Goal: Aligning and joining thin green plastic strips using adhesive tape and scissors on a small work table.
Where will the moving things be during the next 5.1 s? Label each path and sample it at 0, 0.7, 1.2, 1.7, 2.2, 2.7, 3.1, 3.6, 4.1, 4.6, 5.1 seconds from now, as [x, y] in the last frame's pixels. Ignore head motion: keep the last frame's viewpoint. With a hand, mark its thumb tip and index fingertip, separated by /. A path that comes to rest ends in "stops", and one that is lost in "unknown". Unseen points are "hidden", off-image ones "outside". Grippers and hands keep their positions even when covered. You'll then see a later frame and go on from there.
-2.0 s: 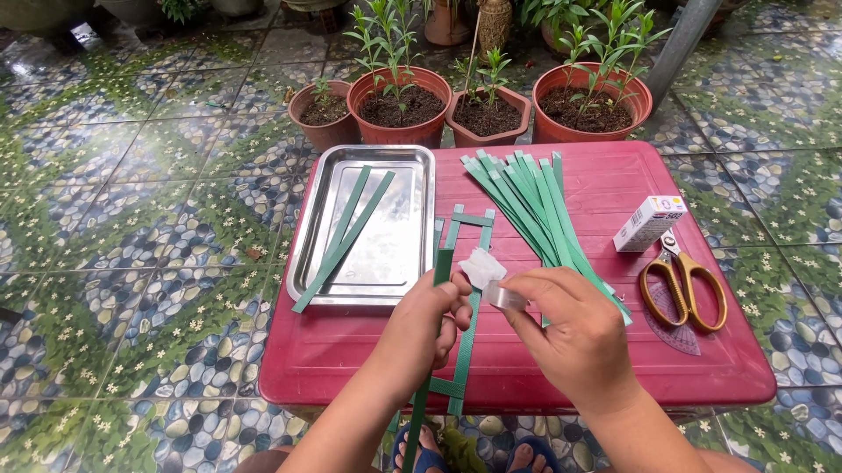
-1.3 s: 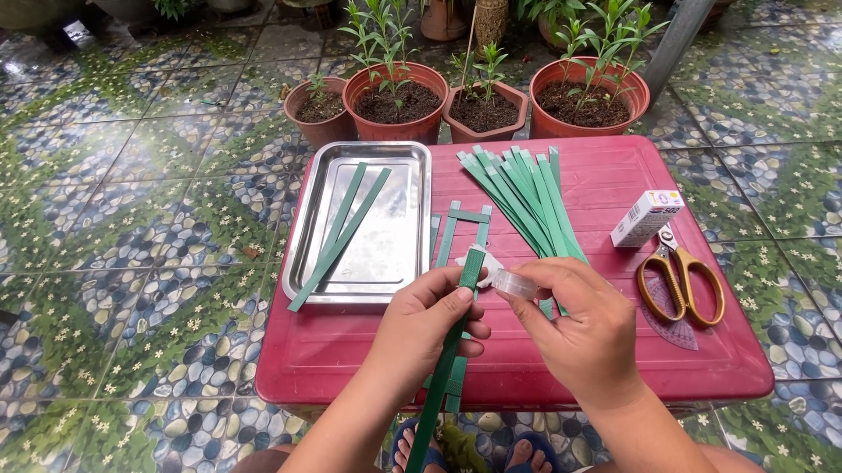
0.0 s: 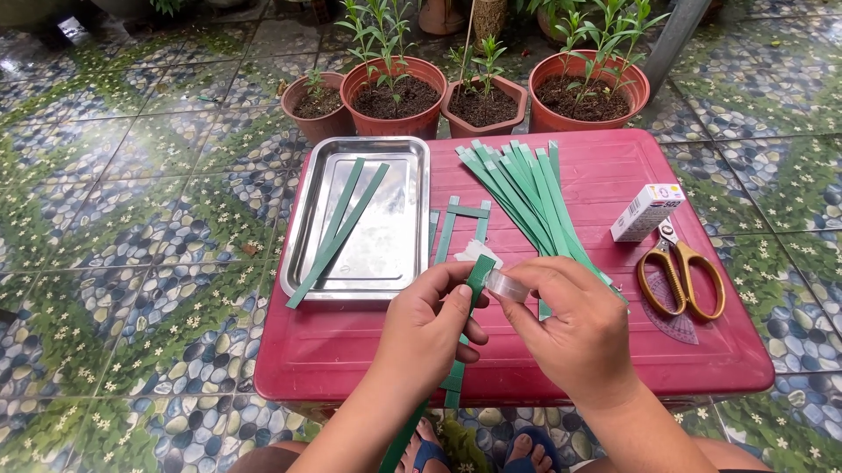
green plastic strip: [432, 374] [480, 280] [479, 280] [478, 282] [479, 278] [471, 277] [432, 386] [481, 274] [419, 373] [426, 362] [429, 369]
left hand: [465, 291]/[481, 273] [469, 292]/[486, 276] [469, 289]/[489, 279] [469, 292]/[488, 281] [473, 287]/[484, 289] [470, 281]/[472, 297] [465, 276]/[464, 269] [475, 294]/[482, 273] [454, 279]/[463, 267] stops
right hand: [505, 284]/[508, 275] [505, 284]/[508, 277] [503, 281]/[499, 283] [496, 284]/[487, 278] [495, 288]/[502, 270] [495, 294]/[492, 273] [493, 290]/[498, 268] [500, 285]/[502, 264] [517, 280]/[510, 265] [514, 280]/[509, 271] [511, 284]/[507, 273]

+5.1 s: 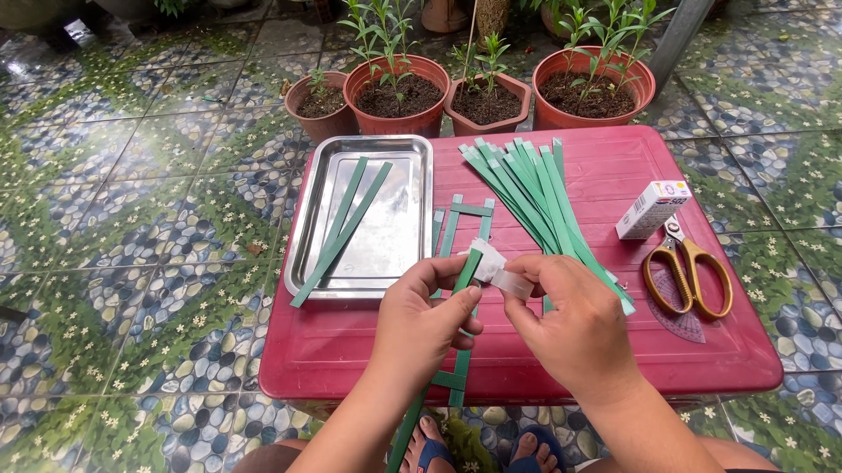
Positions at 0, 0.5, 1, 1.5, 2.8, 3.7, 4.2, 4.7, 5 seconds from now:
green plastic strip: [432, 368] [430, 375] [433, 373] [480, 281] [465, 300] [480, 275] [434, 374] [438, 377] [480, 279]
left hand: [476, 292]/[471, 265] [471, 287]/[477, 276] [475, 289]/[480, 277] [486, 297]/[485, 278] [482, 300]/[474, 264] [479, 291]/[484, 265] [467, 282]/[476, 271] [491, 297]/[482, 270] [483, 295]/[487, 274]

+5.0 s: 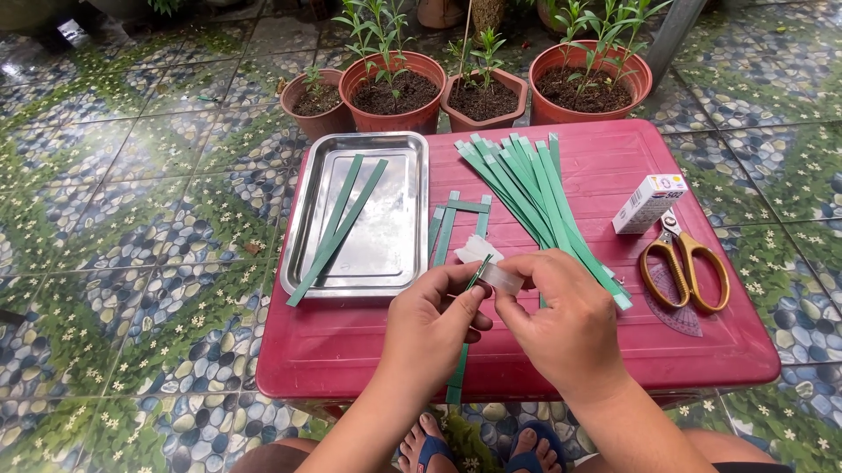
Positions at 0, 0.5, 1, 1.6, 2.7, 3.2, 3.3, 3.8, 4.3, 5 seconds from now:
green plastic strip: [476, 276] [472, 273] [452, 284] [446, 289] [319, 324] [323, 318] [322, 313] [327, 325] stops
clear tape roll: [501, 279] [503, 277] [487, 285] [481, 297] hidden [436, 332] stops
yellow-handled scissors: [679, 258] [679, 258] [679, 258] [674, 256] [713, 293] [604, 316] [582, 320] [549, 327] [533, 330] [527, 331]
white 502 glue box: [649, 204] [649, 204] [649, 204] [649, 204] [596, 214] [579, 217] stops
left hand: [479, 292]/[483, 271] [469, 287]/[475, 275] [486, 291]/[480, 276] [483, 301]/[477, 289] [445, 337]/[436, 307] [440, 339]/[434, 315] [435, 341]/[438, 318] [445, 342]/[440, 315] [433, 345]/[436, 316] [448, 345]/[423, 329]
right hand: [507, 279]/[504, 274] [506, 274]/[502, 273] [490, 302]/[481, 270] [660, 265]/[696, 266] [708, 332]/[734, 311] [623, 340]/[640, 311] [605, 342]/[611, 312] [580, 350]/[574, 314] [570, 344]/[558, 322] [567, 338]/[562, 330]

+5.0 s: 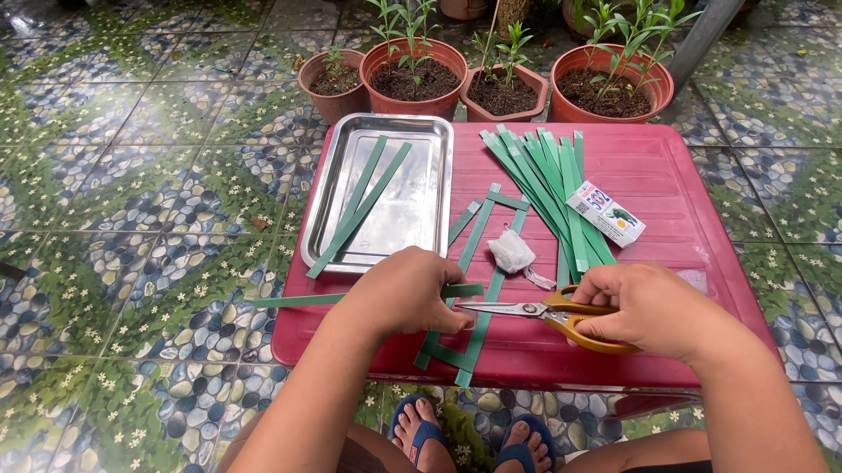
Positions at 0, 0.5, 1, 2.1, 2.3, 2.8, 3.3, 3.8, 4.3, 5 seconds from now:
green plastic strip: [358, 297] [358, 301] [363, 311] [486, 298] [482, 298] [484, 301] [476, 324] [473, 329] [480, 327] [489, 322]
clear tape roll: [463, 317] [470, 308] [476, 295] [553, 311] [547, 310] [550, 312] [542, 294] [544, 278] [534, 307] [534, 345]
yellow-handled scissors: [555, 314] [682, 243] [680, 254] [696, 263] stops
white 502 glue box: [605, 213] [605, 213] [605, 213] [674, 164] stops
left hand: [471, 324]/[447, 307] [473, 324]/[439, 314] [483, 305]/[461, 286] [554, 316]/[540, 315] [546, 316]/[529, 312] [549, 318]/[541, 315] [540, 300]/[537, 295] [518, 286]/[516, 267] [475, 268]/[484, 281] [462, 245]/[465, 253]
right hand: [586, 327]/[582, 320] [676, 254]/[699, 274] [667, 248]/[687, 239] [646, 180]/[678, 180] [648, 183]/[680, 179] [639, 186]/[691, 176] [599, 251]/[570, 244] [531, 289]/[526, 287] [538, 316]/[519, 302] [504, 299]/[486, 317]

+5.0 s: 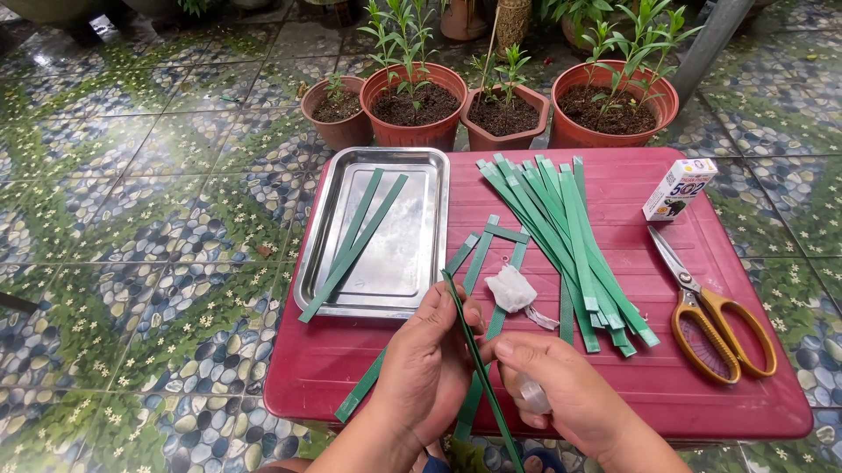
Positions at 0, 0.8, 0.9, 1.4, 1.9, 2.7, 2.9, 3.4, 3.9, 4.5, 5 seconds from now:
green plastic strip: [482, 371] [509, 383] [509, 383] [503, 380] [501, 380] [497, 389] [500, 389] [488, 384] [451, 395] [445, 388] [445, 389]
clear tape roll: [531, 393] [537, 410] [537, 409] hidden hidden hidden hidden [534, 374] [525, 336] [489, 331] [496, 331]
left hand: [450, 289]/[453, 297] [465, 304]/[484, 307] [463, 303]/[484, 307] [456, 292]/[488, 294] [462, 293]/[495, 316] [461, 297]/[489, 325] [465, 297]/[493, 327] [441, 287]/[476, 307] [498, 313]/[485, 328] [499, 322]/[486, 330] [501, 325]/[491, 329]
right hand: [499, 342]/[481, 361] [504, 354]/[514, 403] [499, 355]/[509, 398] [487, 352]/[523, 387] [486, 350]/[521, 387] [479, 363]/[496, 404] [482, 361]/[497, 402] [531, 317]/[504, 357] [542, 323]/[520, 311] [510, 356]/[512, 324] [497, 358]/[503, 304]

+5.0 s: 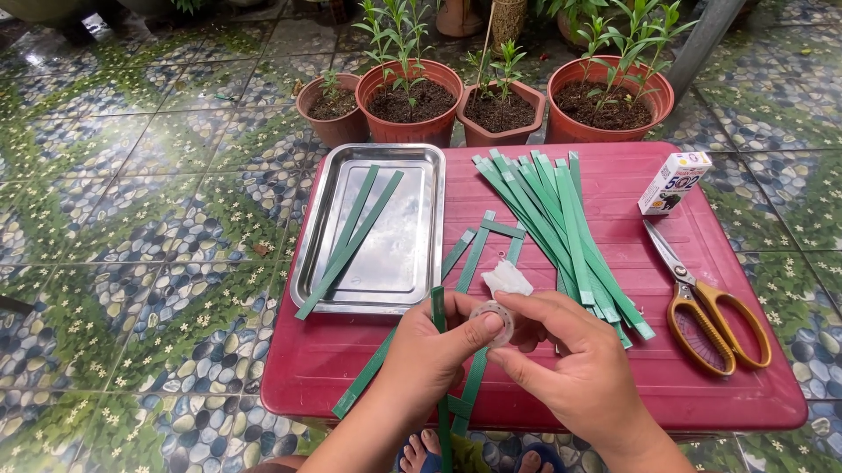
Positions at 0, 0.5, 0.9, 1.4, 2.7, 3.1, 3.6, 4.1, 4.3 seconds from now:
left hand: [496, 317]/[486, 322] [494, 313]/[487, 314] [498, 316]/[489, 320] [495, 311]/[509, 318] [475, 293]/[497, 324] [480, 297]/[497, 326] [480, 299]/[501, 323] [500, 320]/[498, 313] [499, 321]/[496, 310]
right hand: [492, 351]/[498, 297] [488, 354]/[503, 306] [488, 349]/[506, 318] [488, 355]/[493, 310] [492, 347]/[516, 310] [493, 350]/[516, 330] [492, 347]/[514, 316] [508, 333]/[507, 300] [516, 323]/[515, 320]

